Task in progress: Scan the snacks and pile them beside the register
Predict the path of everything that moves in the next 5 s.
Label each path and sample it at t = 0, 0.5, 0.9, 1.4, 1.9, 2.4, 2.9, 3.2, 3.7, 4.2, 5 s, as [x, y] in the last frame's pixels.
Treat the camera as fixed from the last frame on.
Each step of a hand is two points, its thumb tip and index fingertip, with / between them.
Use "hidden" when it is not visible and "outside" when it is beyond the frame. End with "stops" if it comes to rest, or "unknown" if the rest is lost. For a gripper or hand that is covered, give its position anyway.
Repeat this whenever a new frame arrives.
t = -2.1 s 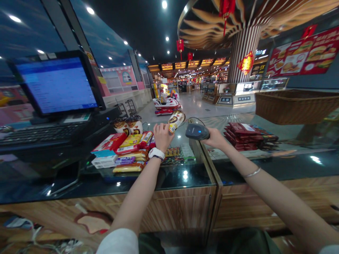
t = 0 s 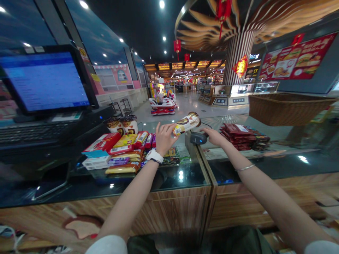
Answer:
white and yellow cup with dark lid: [187, 123] [191, 125] [189, 125] [189, 124] [188, 125] [186, 125] [165, 123] [155, 122] [150, 122] [147, 121] [153, 116]
left hand: [178, 135]/[177, 126] [181, 137]/[181, 127] [183, 139]/[180, 128] [186, 138]/[181, 131] [189, 138]/[185, 132] [187, 137]/[184, 129] [162, 131]/[160, 126] [151, 134]/[149, 125] [150, 138]/[147, 134] [148, 140]/[145, 134] [153, 136]/[150, 127]
right hand: [208, 137]/[199, 132] [197, 132]/[201, 117] [197, 130]/[198, 115] [193, 130]/[205, 111] [190, 135]/[193, 122] [186, 138]/[190, 122] [164, 130]/[170, 115] [156, 128]/[161, 116] [147, 130]/[155, 117] [144, 130]/[152, 120] [152, 127]/[159, 111]

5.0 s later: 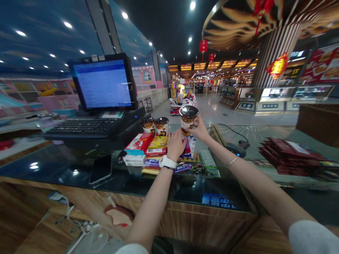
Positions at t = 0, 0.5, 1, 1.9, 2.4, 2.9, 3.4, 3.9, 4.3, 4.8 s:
white and yellow cup with dark lid: [188, 119] [195, 139] [180, 146] [179, 143] stops
dark red snack packet: [291, 147] [291, 147] [291, 147] [291, 147] [291, 147] [291, 147] [291, 147] [290, 141] [291, 143] [260, 140]
left hand: [185, 139]/[182, 129] [182, 159]/[185, 153] [174, 170]/[180, 165] [179, 172]/[180, 158] [202, 170]/[206, 157] [246, 166]/[252, 154] [280, 152]/[287, 143] [276, 148]/[280, 147] [279, 148]/[282, 149] [244, 148]/[254, 140]
right hand: [185, 130]/[193, 114] [190, 151]/[197, 133] [179, 158]/[185, 138] [187, 179]/[181, 158] [210, 169]/[205, 148] [259, 163]/[253, 146] [303, 152]/[295, 142] [304, 152]/[293, 147] [306, 153]/[296, 143] [276, 148]/[266, 143]

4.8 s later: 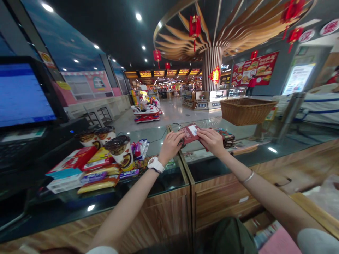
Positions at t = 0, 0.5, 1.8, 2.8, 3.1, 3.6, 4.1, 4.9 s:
dark handheld barcode scanner: [182, 143] [182, 143] [182, 143] [182, 143] [181, 144] [179, 142] [183, 135] [180, 138]
dark red snack packet: [190, 133] [168, 146] [171, 142] [166, 138] [166, 138] [163, 134] [163, 130] [161, 135]
left hand: [181, 142]/[186, 135] [169, 153]/[169, 134] [168, 152]/[168, 135] [162, 148]/[162, 138] [163, 148]/[163, 138] [163, 145]/[158, 135] [163, 139]/[160, 131] [157, 144]/[160, 136]
right hand: [199, 137]/[194, 135] [176, 141]/[169, 141] [177, 148]/[169, 139] [191, 141]/[180, 133] [189, 145]/[180, 140] [187, 144]/[180, 139] [186, 140]/[183, 135] [185, 141]/[180, 136]

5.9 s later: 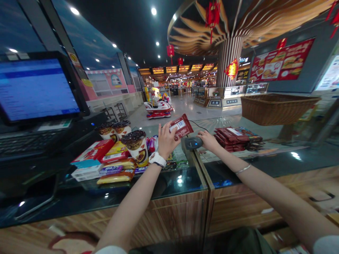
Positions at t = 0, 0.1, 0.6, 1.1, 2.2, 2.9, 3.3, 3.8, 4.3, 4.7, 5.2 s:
dark red snack packet: [181, 127] [181, 127] [183, 128] [184, 132] [111, 173] [99, 151] [89, 159] [97, 148] stops
left hand: [179, 138]/[178, 129] [179, 138]/[178, 129] [181, 139]/[179, 130] [185, 144]/[182, 132] [105, 194]/[107, 176] [93, 165]/[95, 151] [85, 172]/[77, 163] [95, 178]/[89, 164] [101, 175]/[94, 161] [138, 178]/[134, 160] [190, 171]/[189, 153]
right hand: [200, 141]/[195, 140] [201, 141]/[195, 140] [202, 135]/[194, 126] [189, 141]/[181, 133] [118, 188]/[109, 185] [98, 166]/[94, 162] [103, 170]/[96, 159] [106, 172]/[100, 159] [113, 173]/[100, 161] [145, 176]/[131, 164] [199, 161]/[190, 147]

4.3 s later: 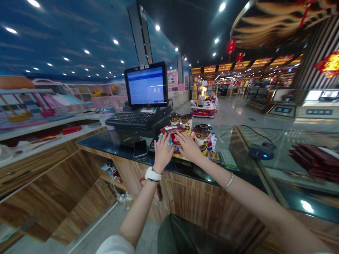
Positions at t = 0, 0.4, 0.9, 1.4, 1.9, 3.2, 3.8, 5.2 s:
dark red snack packet: [322, 155] [322, 155] [322, 155] [322, 155] [325, 146] [320, 154] [272, 138] [246, 135]
left hand: [174, 145]/[171, 134] [202, 157]/[201, 142] [253, 169]/[257, 152] [305, 174]/[314, 159] [308, 166]/[321, 158] [298, 157]/[321, 151] [266, 141]/[280, 134] [236, 142]/[244, 131]
right hand: [181, 147]/[174, 136] [207, 158]/[199, 144] [265, 164]/[258, 147] [337, 169]/[338, 150] outside/[337, 150] outside/[320, 160] [266, 151]/[276, 134] [250, 146]/[246, 131]

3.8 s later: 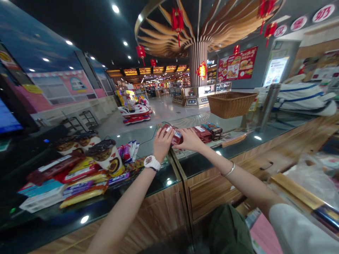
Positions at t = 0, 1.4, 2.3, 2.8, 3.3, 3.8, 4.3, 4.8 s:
dark handheld barcode scanner: hidden hidden [172, 144] [167, 137] [166, 138] [165, 137] [166, 137] [168, 140]
dark red snack packet: [174, 135] [158, 140] [152, 137] [146, 135] stops
left hand: [171, 139]/[176, 131] [154, 149]/[156, 136] [148, 147]/[146, 136] [145, 145]/[141, 136] stops
right hand: [173, 147]/[175, 131] [164, 147]/[155, 137] [179, 143]/[169, 141] [171, 144]/[167, 138] [169, 143]/[165, 136] [169, 143]/[165, 135] [168, 143]/[164, 135] [172, 143]/[167, 139]

